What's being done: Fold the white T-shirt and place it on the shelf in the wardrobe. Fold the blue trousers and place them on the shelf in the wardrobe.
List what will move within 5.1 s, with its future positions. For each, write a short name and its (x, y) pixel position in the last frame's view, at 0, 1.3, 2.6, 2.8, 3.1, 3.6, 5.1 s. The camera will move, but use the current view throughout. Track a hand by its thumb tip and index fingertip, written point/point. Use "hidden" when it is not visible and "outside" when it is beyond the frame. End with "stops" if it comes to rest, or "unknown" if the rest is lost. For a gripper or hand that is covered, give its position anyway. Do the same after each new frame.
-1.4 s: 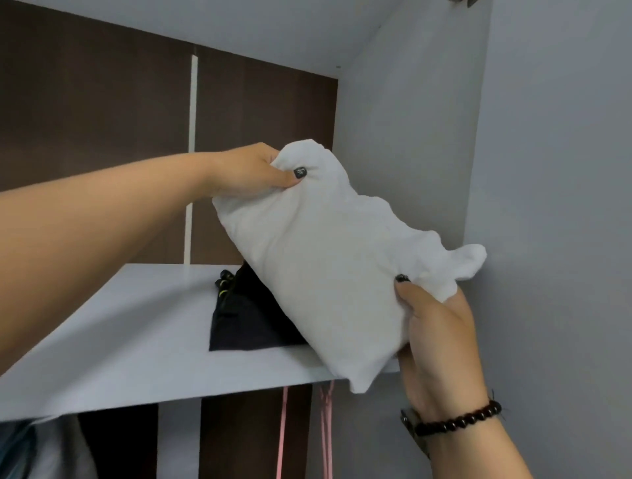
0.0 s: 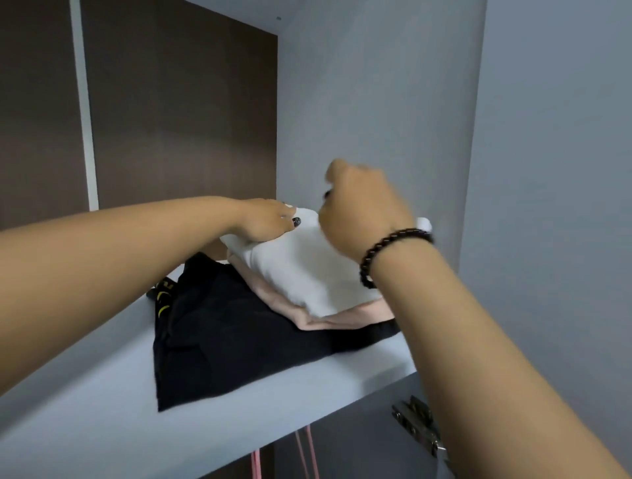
white T-shirt: (311, 265) (379, 289) hidden hidden hidden hidden hidden
left hand: (299, 222)/(295, 223) (322, 251)/(325, 243) unknown
right hand: (332, 194)/(330, 180) (453, 291)/(430, 279) unknown

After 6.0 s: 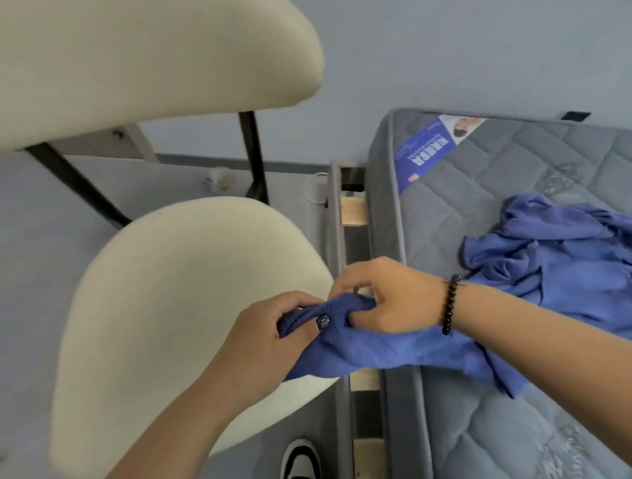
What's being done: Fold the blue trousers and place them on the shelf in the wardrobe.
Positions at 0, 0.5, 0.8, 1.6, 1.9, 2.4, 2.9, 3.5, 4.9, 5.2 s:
blue trousers: (444, 341) (368, 345) (412, 382) outside outside outside outside (591, 463) hidden hidden
left hand: (323, 317)/(333, 312) (209, 429)/(224, 432) outside unknown
right hand: (348, 308)/(326, 303) (286, 391)/(322, 355) outside/(460, 429) unknown

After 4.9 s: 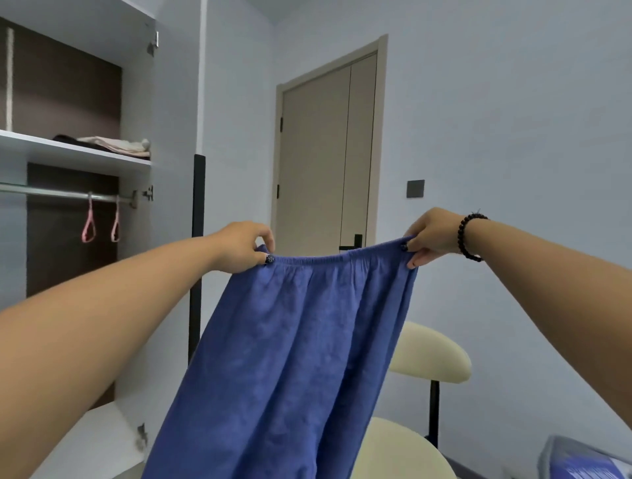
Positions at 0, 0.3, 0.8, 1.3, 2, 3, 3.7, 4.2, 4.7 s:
blue trousers: (291, 385) (314, 397) (373, 429) (354, 478) (336, 461) (358, 447) (374, 464) (384, 470) (388, 475)
left hand: (270, 256)/(272, 253) (266, 272)/(270, 271) (297, 273)/(296, 277) (321, 304)/(318, 308) (328, 319)/(337, 305) (348, 302)/(365, 283) (340, 301)/(356, 303) (351, 305)/(366, 303) (363, 309)/(381, 304)
right hand: (408, 253)/(408, 254) (398, 281)/(405, 288) (432, 274)/(424, 278) (408, 305)/(400, 312) (351, 313)/(353, 302) (372, 348)/(382, 336) (428, 339)/(422, 327) (424, 348)/(411, 339) (405, 369)/(385, 337)

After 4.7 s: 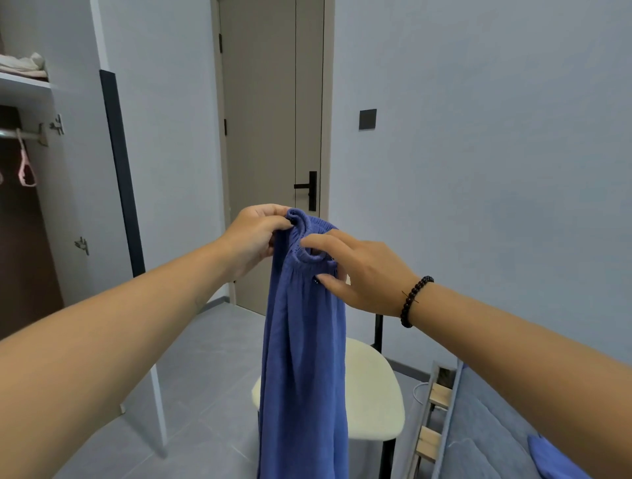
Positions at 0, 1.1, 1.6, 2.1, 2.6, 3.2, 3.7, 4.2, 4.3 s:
blue trousers: (304, 360) (300, 357) (292, 361) (212, 350) (83, 379) outside outside outside outside
left hand: (287, 225)/(304, 219) (274, 230)/(290, 224) (242, 231)/(267, 233) (136, 180)/(140, 172) (83, 238)/(70, 207) outside outside (131, 346)/(143, 364) (212, 389)/(237, 386)
right hand: (320, 273)/(302, 245) (332, 278)/(331, 279) (311, 230)/(313, 227) (237, 212)/(239, 198) (145, 207)/(133, 203) (54, 228)/(47, 225) outside (116, 299)/(122, 295) (205, 344)/(210, 333)

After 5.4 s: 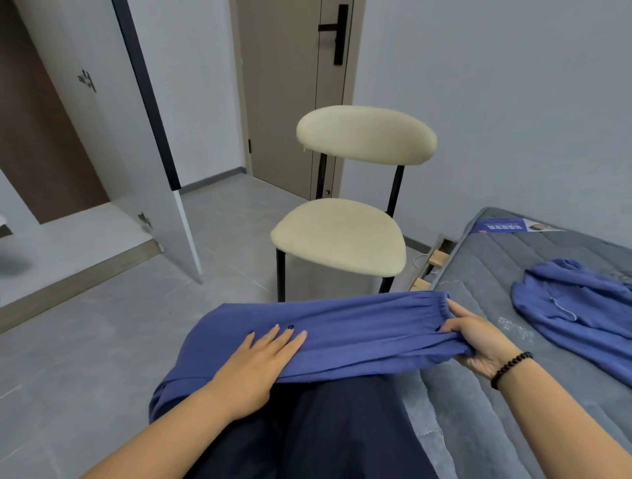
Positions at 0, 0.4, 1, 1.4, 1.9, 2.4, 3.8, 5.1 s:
blue trousers: (316, 338) (339, 339) (349, 347) (319, 349) (275, 334) (233, 334) (217, 344) (361, 226)
left hand: (264, 369)/(303, 326) (295, 367)/(344, 331) (402, 385)/(396, 339) (271, 323)/(269, 293) (190, 341)/(195, 355) (138, 401)/(138, 376) (146, 333)/(155, 343) (373, 176)/(366, 102)
right hand: (437, 334)/(425, 298) (499, 337)/(487, 299) (552, 312)/(530, 270) (406, 263)/(385, 230) (287, 242)/(286, 234) (143, 269)/(134, 262) (286, 330)/(281, 335) (385, 113)/(391, 144)

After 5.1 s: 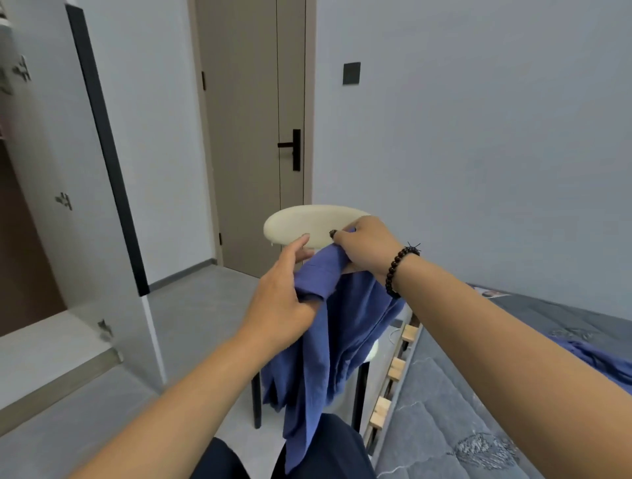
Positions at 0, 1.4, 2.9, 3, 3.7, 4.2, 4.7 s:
blue trousers: (321, 331) (272, 405) outside outside (276, 342) (245, 292) (171, 180)
left hand: (325, 288)/(312, 233) (223, 268)/(231, 263) (230, 433)/(227, 430) (229, 428)/(228, 422) (233, 323)/(237, 324) (212, 286)/(216, 283) (121, 176)/(126, 173)
right hand: (329, 236)/(338, 257) (339, 261)/(345, 262) (317, 431)/(322, 426) (324, 428)/(330, 422) (313, 317)/(310, 310) (277, 283)/(273, 279) (214, 174)/(205, 167)

